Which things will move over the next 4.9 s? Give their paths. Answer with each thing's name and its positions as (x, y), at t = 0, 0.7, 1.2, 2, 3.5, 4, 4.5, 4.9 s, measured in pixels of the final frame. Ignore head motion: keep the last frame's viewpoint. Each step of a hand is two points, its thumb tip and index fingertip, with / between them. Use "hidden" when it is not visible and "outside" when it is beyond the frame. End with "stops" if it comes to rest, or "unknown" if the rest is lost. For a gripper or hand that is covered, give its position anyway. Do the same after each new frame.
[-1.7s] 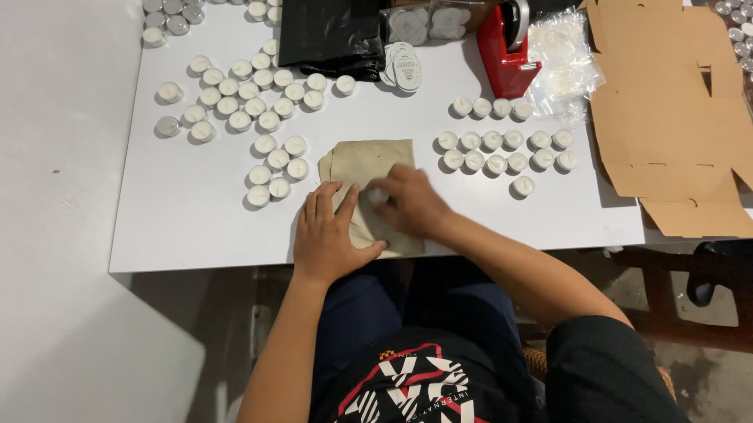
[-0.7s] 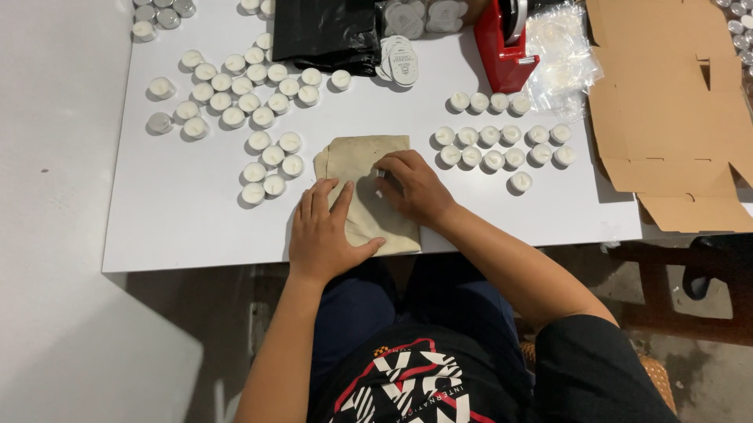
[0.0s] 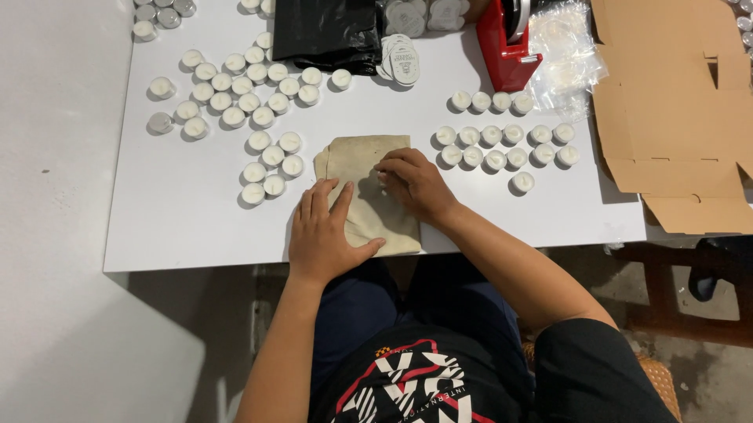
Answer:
white tealight candle: (382, 176) (377, 178) (381, 180) (377, 181) (382, 172) (361, 218) (469, 198) (498, 184)
right hand: (384, 175)/(377, 166) (376, 183)/(374, 173) (381, 180)/(375, 173) (373, 190)/(376, 172) (377, 180)/(380, 166) (364, 227)/(354, 212) (461, 208)/(465, 189) (499, 195)/(496, 188)

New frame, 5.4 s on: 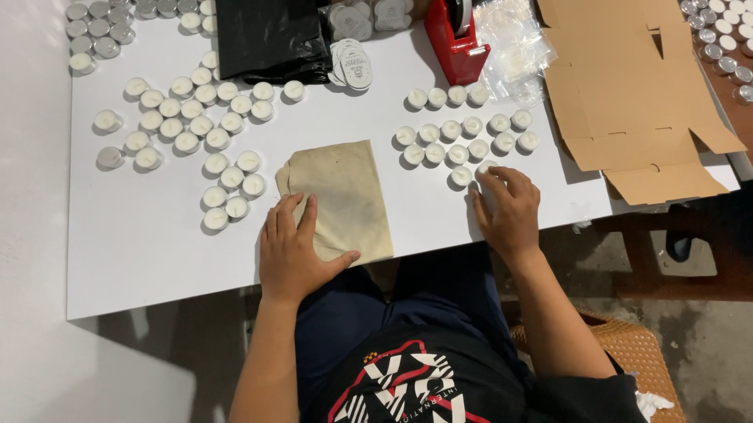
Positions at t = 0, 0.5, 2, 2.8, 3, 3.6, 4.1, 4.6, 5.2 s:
white tealight candle: (215, 219) (215, 219) (204, 224) (340, 205) (339, 204) (336, 199) (323, 228) (335, 178) (336, 179)
left hand: (356, 255)/(312, 200) (356, 256)/(312, 201) (216, 228)/(203, 217) (346, 253)/(308, 191) (351, 255)/(306, 190) (350, 257)/(299, 189) (340, 251)/(300, 189) (354, 258)/(301, 191) (353, 258)/(301, 192)
right hand: (475, 190)/(478, 178) (467, 189)/(467, 177) (339, 244)/(330, 202) (336, 216)/(328, 199) (339, 211)/(327, 195) (336, 205)/(326, 190) (329, 237)/(314, 225) (334, 185)/(326, 171) (336, 184)/(329, 169)

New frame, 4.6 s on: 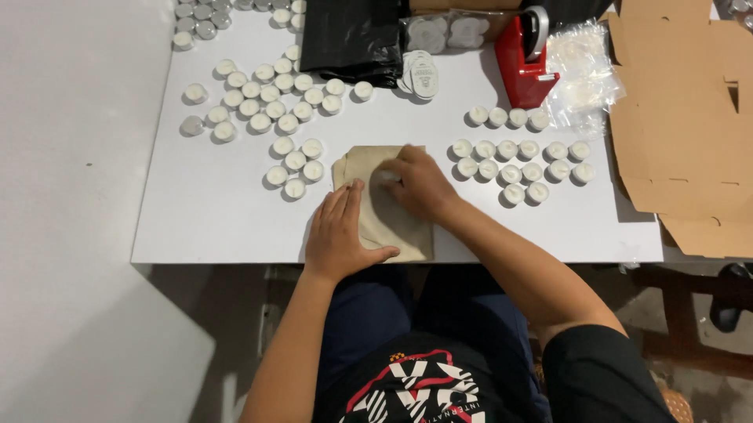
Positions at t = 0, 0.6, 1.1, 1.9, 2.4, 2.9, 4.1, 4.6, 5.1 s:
white tealight candle: (389, 176) (390, 178) (384, 197) (366, 231) (383, 188) (388, 177) (368, 229) (392, 195) (387, 217)
left hand: (397, 254)/(358, 182) (396, 253)/(358, 183) (396, 255)/(358, 184) (381, 246)/(357, 183) (397, 254)/(358, 180) (397, 253)/(357, 180) (385, 249)/(358, 181) (393, 251)/(358, 180) (394, 255)/(357, 181)
right hand: (387, 183)/(382, 168) (389, 182)/(384, 167) (380, 204)/(372, 186) (363, 238)/(362, 226) (379, 195)/(380, 180) (380, 183)/(382, 167) (369, 239)/(364, 222) (386, 201)/(391, 186) (384, 224)/(381, 205)

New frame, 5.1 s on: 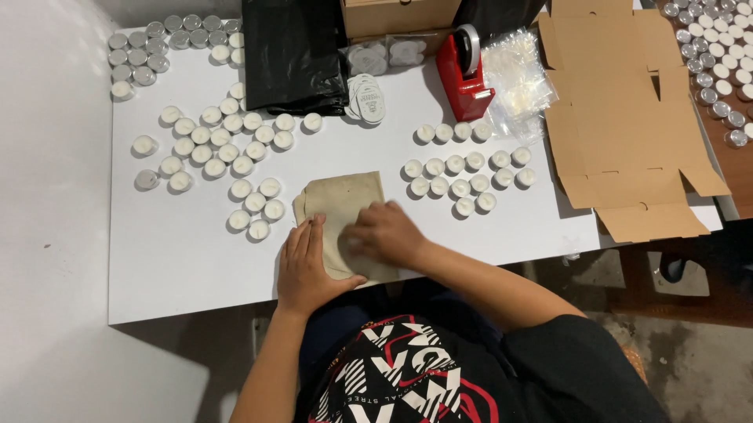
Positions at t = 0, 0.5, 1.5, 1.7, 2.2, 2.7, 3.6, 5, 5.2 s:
white tealight candle: (352, 242) (341, 234) (440, 201) (439, 203) stops
white tealight candle: (259, 229) (259, 229) (259, 229) (259, 229) (259, 229) (293, 225) (351, 218) (341, 259) (345, 223)
left hand: (362, 279)/(318, 216) (361, 281)/(322, 215) (368, 280)/(322, 217) (368, 277)/(322, 217) (358, 270)/(327, 221) (273, 240)/(273, 232) (363, 268)/(329, 216) (355, 274)/(328, 214) (367, 279)/(328, 213)
right hand: (350, 249)/(345, 232) (339, 237)/(343, 227) (438, 216)/(441, 206) (423, 224)/(427, 212) (356, 257)/(347, 220) (356, 258)/(349, 221) (348, 230)/(348, 210) (341, 270)/(337, 248) (345, 233)/(347, 215)

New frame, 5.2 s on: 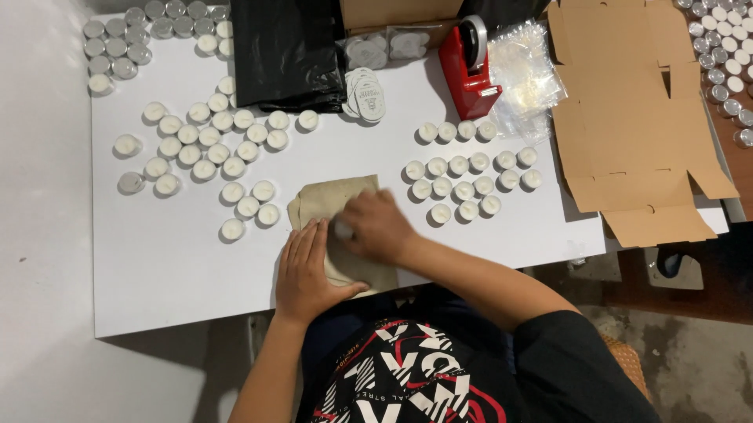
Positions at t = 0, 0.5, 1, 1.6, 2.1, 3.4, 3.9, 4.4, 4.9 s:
white tealight candle: (342, 229) (350, 215) (339, 267) (344, 240) (346, 248) (350, 218) (349, 218) (351, 218) (377, 241)
right hand: (343, 240)/(345, 221) (351, 227)/(351, 207) (339, 279)/(336, 256) (343, 253)/(337, 231) (346, 257)/(340, 240) (347, 229)/(348, 207) (344, 228)/(342, 207) (345, 225)/(348, 214) (374, 248)/(371, 234)

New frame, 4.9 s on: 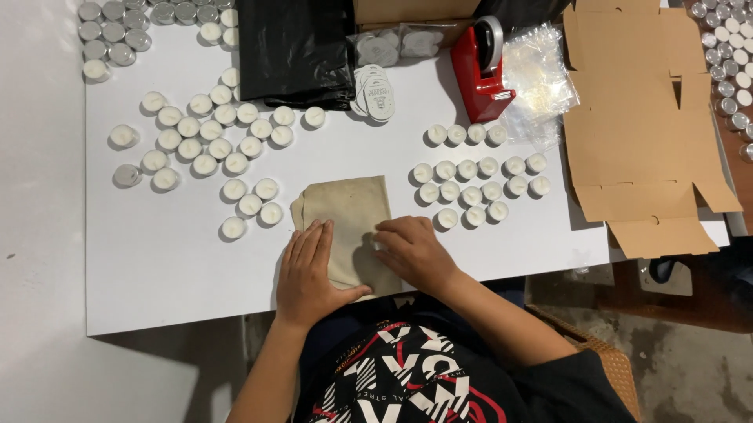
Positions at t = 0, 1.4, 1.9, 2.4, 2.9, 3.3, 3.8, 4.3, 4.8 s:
white tealight candle: (381, 243) (429, 216) stops
white tealight candle: (271, 213) (271, 213) (271, 213) (271, 213) (271, 213) (271, 213) (271, 213) (271, 211) (305, 215)
left hand: (373, 288)/(331, 223) (374, 291)/(331, 224) (375, 291)/(332, 224) (373, 290)/(332, 223) (373, 291)/(331, 223) (369, 287)/(332, 222) (368, 291)/(329, 224) (361, 281)/(332, 263) (360, 279)/(329, 252)
right hand: (378, 250)/(376, 236) (444, 256)/(466, 215) (432, 262)/(449, 218) (437, 251)/(454, 211) (413, 252)/(429, 206) (358, 272)/(357, 218) (347, 302)/(338, 234) (273, 226)/(272, 199) (301, 228)/(297, 196)

